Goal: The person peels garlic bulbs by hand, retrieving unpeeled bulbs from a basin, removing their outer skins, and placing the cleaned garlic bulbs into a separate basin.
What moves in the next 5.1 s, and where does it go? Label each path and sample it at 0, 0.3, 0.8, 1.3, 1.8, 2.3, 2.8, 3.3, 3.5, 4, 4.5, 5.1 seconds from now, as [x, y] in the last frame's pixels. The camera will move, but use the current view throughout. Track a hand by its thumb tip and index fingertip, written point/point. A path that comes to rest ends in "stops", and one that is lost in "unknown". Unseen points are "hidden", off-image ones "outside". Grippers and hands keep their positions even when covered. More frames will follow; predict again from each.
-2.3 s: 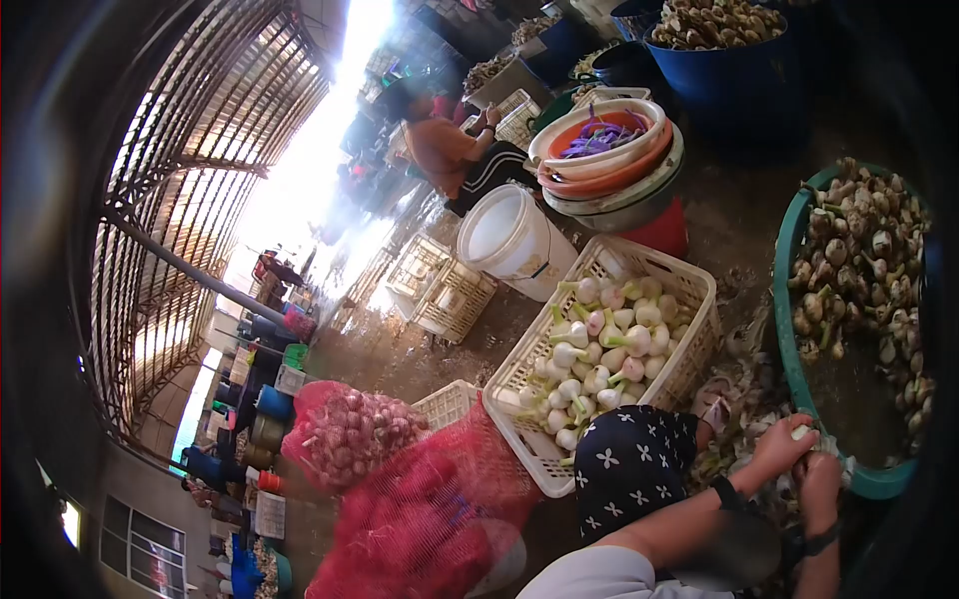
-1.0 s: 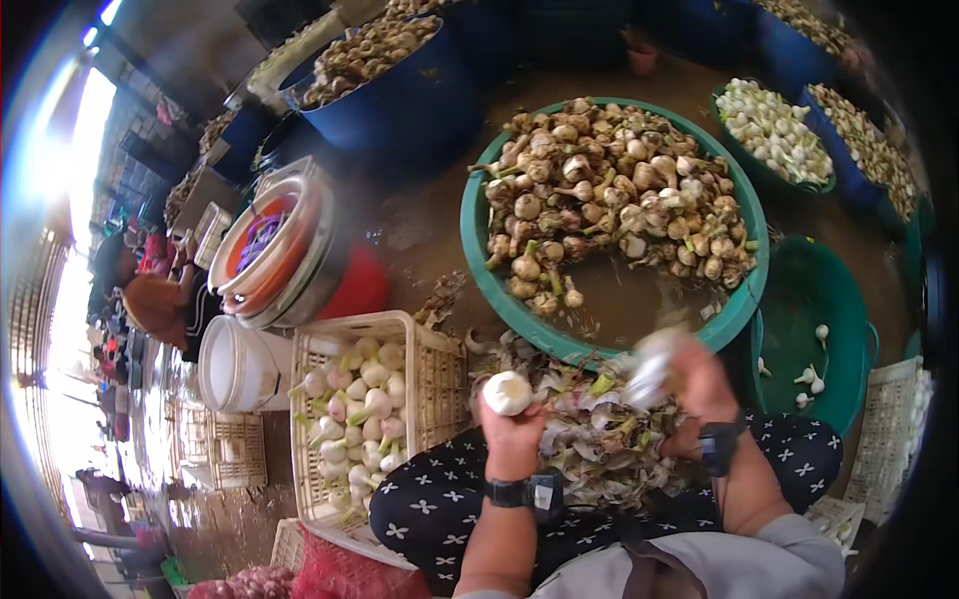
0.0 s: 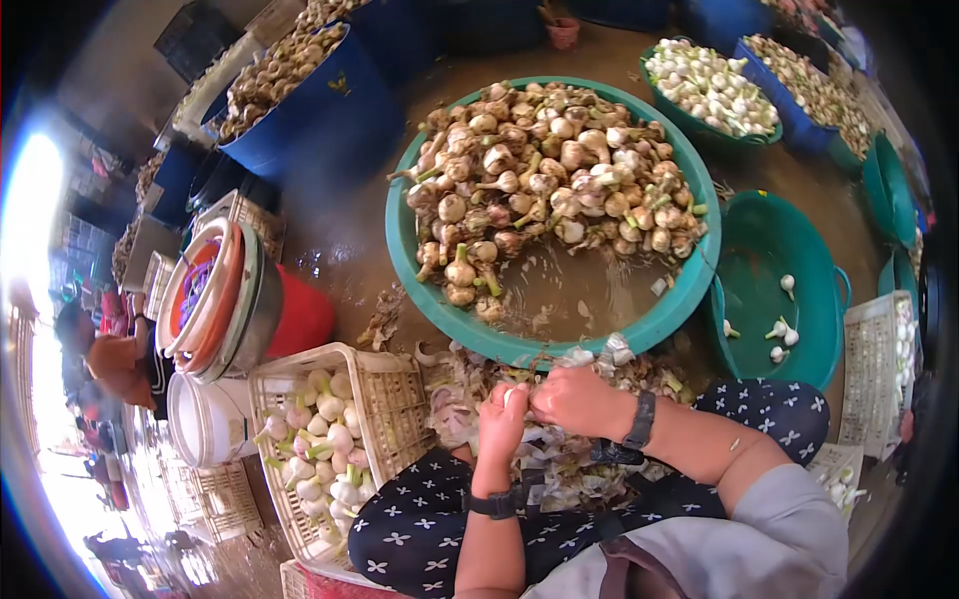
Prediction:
small garlic bulb: [514, 398] [524, 400] [511, 385] [536, 389] [771, 318] stops
garlic bulb with pale stem: hidden hidden hidden hidden hidden [560, 374] [554, 386] [542, 390] [507, 390] [509, 404] [722, 334] hidden
left hand: [515, 381]/[519, 397] [536, 399]/[543, 388] [532, 396]/[527, 381] [497, 389]/[514, 380] [498, 368]/[503, 367] [530, 359]/[542, 368] [534, 384]/[535, 367] [524, 391]/[529, 377] [479, 387]/[501, 381] [476, 387]/[495, 399] [462, 387]/[489, 390] [525, 377]/[524, 370]
right hand: [542, 408]/[552, 406] [552, 395]/[556, 400] [567, 377]/[560, 388] [574, 352]/[548, 375] [565, 241]/[566, 248] [551, 393]/[554, 395] [557, 387]/[560, 403] [566, 395]/[557, 396] [611, 405]/[596, 411] [565, 432]/[562, 420] [630, 268]/[594, 277] [553, 393]/[550, 386]

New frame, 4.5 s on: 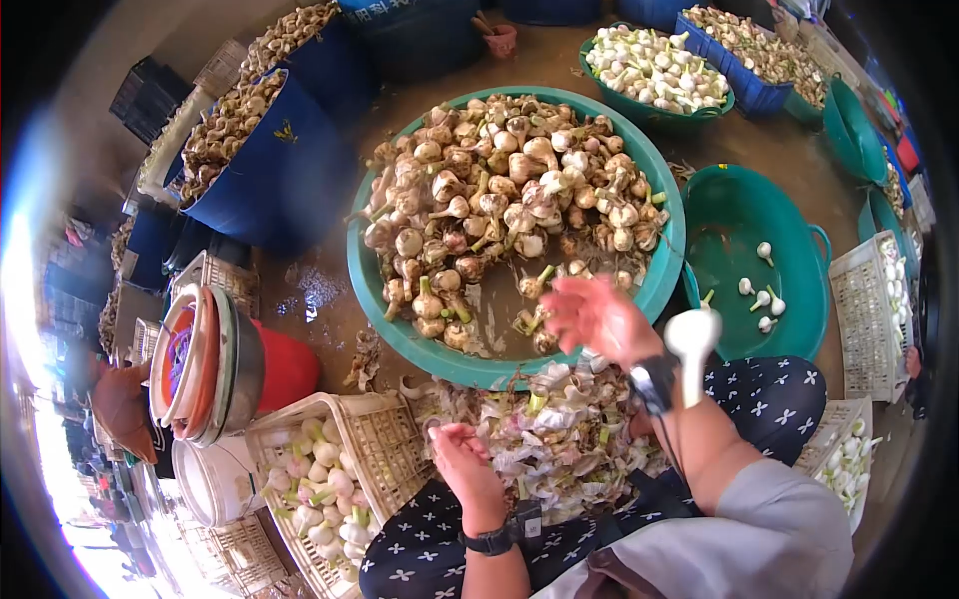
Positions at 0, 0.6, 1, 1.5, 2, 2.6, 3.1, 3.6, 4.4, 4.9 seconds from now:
garlic bulb with green stem: hidden hidden [499, 404] [515, 410] [514, 403] [501, 420] [477, 432] [681, 363] [706, 226] [706, 226]
large garlic bulb with green stem: hidden hidden hidden hidden hidden hidden hidden hidden [511, 419] [531, 423]
left hand: [436, 426]/[464, 424] [498, 405]/[499, 395] [521, 416]/[529, 403] [526, 418]/[529, 394] [545, 423]/[543, 406] [501, 417]/[510, 406] [474, 414]/[498, 407] [453, 413]/[447, 396] [493, 406]/[497, 389] [535, 432]/[530, 403]
right hand: [583, 283]/[546, 299] [528, 417]/[524, 410] [542, 422]/[552, 431] [544, 414]/[550, 430] [556, 390]/[546, 398] [547, 432]/[533, 413] [548, 421]/[539, 408] [606, 279]/[566, 302] [527, 418]/[534, 425] [541, 393]/[537, 402]

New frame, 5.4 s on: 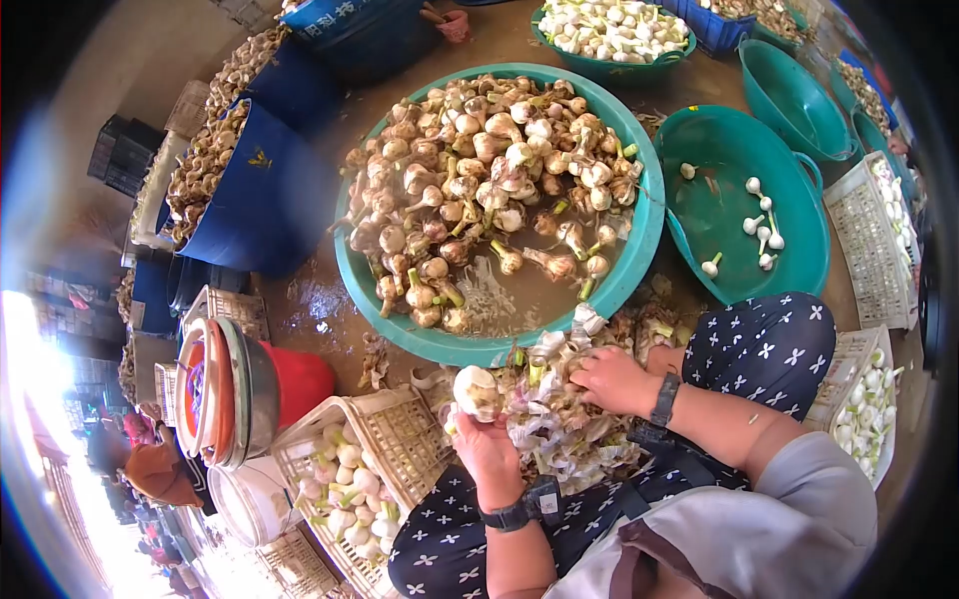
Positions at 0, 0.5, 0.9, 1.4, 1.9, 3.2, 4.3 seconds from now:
large garlic bulb with green stem: [477, 391] [489, 396] [501, 404] [508, 401] [543, 384] hidden hidden
large garlic bulb: [559, 265] [559, 265] hidden hidden hidden [505, 343] [510, 395]
left hand: [457, 401]/[464, 394] [465, 399]/[479, 405] [468, 394]/[486, 377] [510, 407]/[518, 392] [501, 395]/[495, 374] [469, 364]/[476, 357] [519, 393]/[512, 371]
right hand: [581, 399]/[574, 382] [553, 400]/[543, 383] [516, 399]/[507, 384] [527, 391]/[533, 399] [559, 373]/[545, 382] [502, 313]/[503, 299] [534, 403]/[551, 394]

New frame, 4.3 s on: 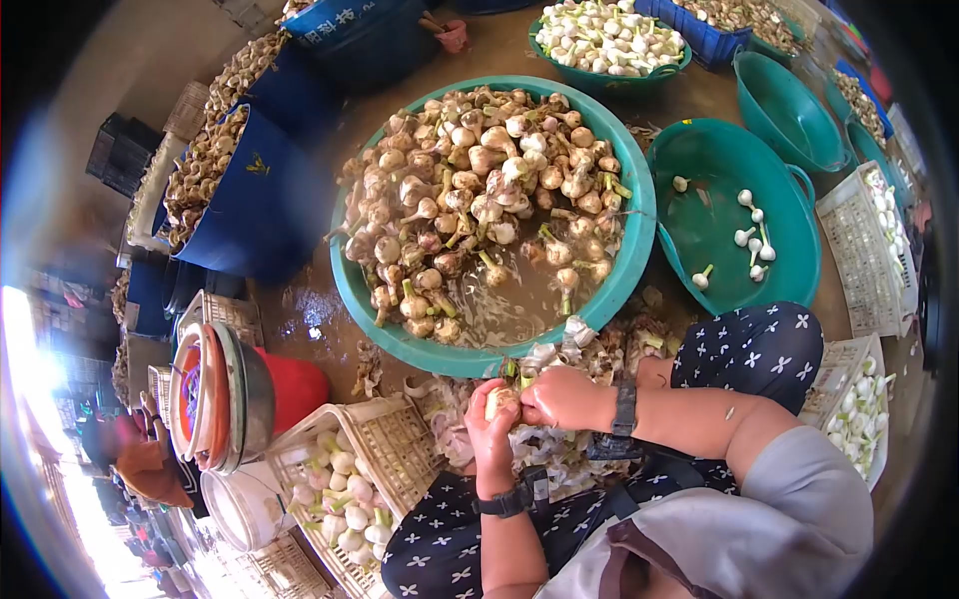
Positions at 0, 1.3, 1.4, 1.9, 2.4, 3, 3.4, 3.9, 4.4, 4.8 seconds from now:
large garlic bulb: [502, 404] [450, 413] [465, 411] [492, 429] [409, 461] hidden hidden hidden hidden hidden
garlic bulb with green stem: hidden hidden hidden hidden hidden [497, 399] [497, 405] [481, 391] [446, 421] [775, 259]
left hand: [510, 402]/[504, 381] [437, 414]/[450, 393] [441, 412]/[450, 396] [467, 408]/[485, 394] [399, 455]/[382, 453] [471, 380]/[486, 373] [489, 397]/[494, 379] [470, 396]/[471, 383] [419, 414]/[438, 415] [433, 402]/[446, 396]
right hand: [525, 412]/[542, 404] [594, 363]/[571, 351] [576, 384]/[553, 353] [600, 363]/[598, 357] [504, 383]/[501, 376] [506, 401]/[520, 404] [516, 392]/[519, 397] [544, 361]/[530, 366] [539, 372]/[532, 354] [500, 269]/[485, 289]

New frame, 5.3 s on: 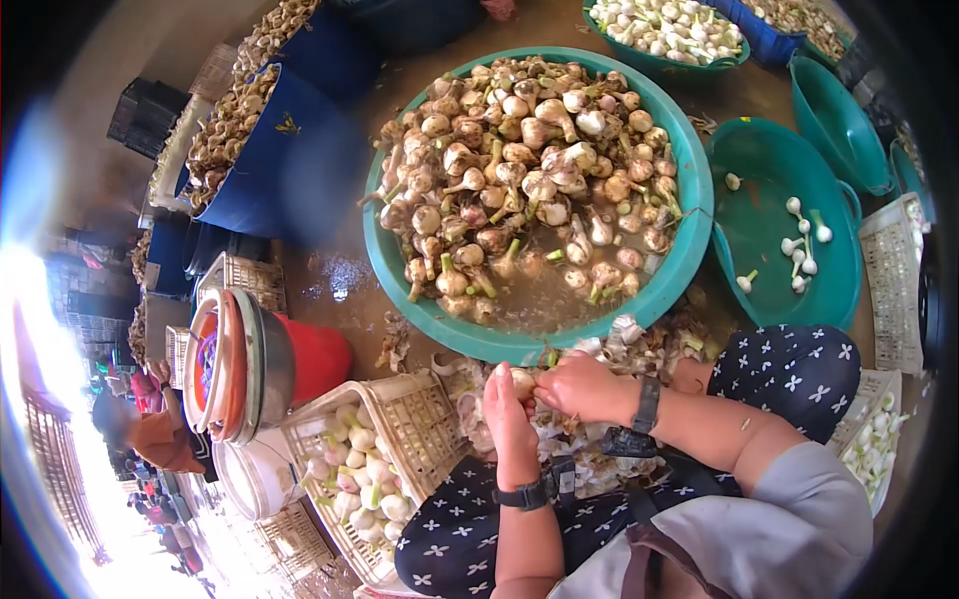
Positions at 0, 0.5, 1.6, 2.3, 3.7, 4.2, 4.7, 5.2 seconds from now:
plump garlic bulb: [520, 385] [538, 401] [359, 501] hidden hidden hidden hidden hidden
garlic bulb with long stem: hidden hidden [556, 297] [485, 386] [506, 380] [482, 390] [498, 391] [484, 370]
left hand: [496, 366]/[512, 361] [522, 389]/[526, 366] [377, 493]/[382, 470] [531, 388]/[539, 381] [507, 410]/[504, 399] [494, 405]/[509, 397] [524, 405]/[544, 402] [578, 398]/[591, 391]
right hand: [541, 390]/[551, 388] [559, 376]/[554, 397] [593, 288]/[589, 281] [576, 411]/[580, 405] [623, 415]/[606, 386] [643, 425]/[637, 421] [640, 455]/[629, 455] [653, 431]/[649, 425]

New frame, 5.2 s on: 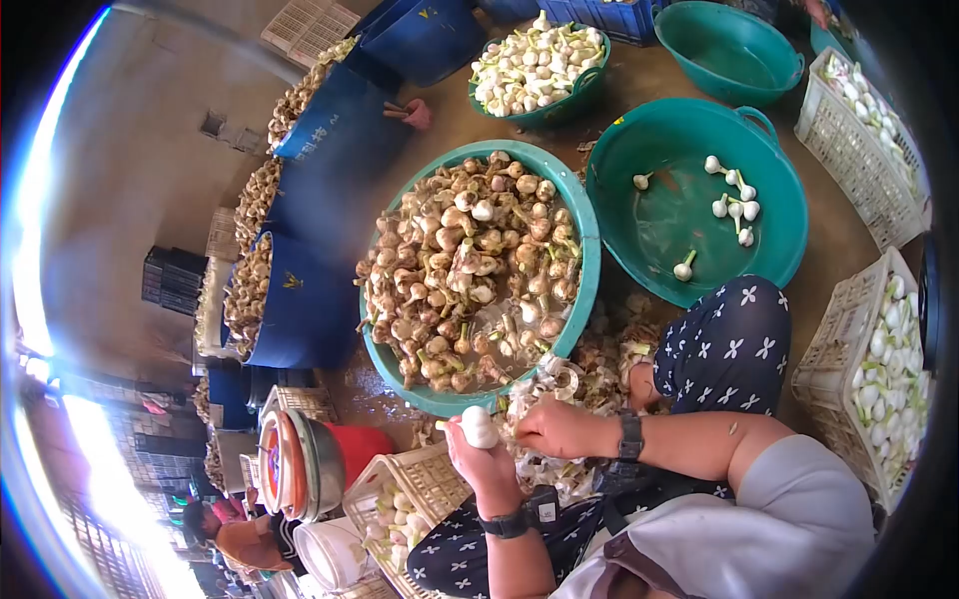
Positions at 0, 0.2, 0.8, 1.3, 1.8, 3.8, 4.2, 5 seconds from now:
garlic bulb with long stem: [478, 427] [476, 421] [603, 305] [693, 202] stops
left hand: [448, 419]/[459, 414] [468, 412]/[474, 405] [582, 415]/[547, 371] [598, 146]/[569, 114] outside [578, 455]/[589, 406] [520, 479]/[518, 443] [480, 393]/[485, 391]
right hand: [532, 434]/[531, 431] [537, 412]/[528, 397] [779, 133]/[761, 137] [778, 105]/[775, 108] [741, 73]/[737, 83] unknown

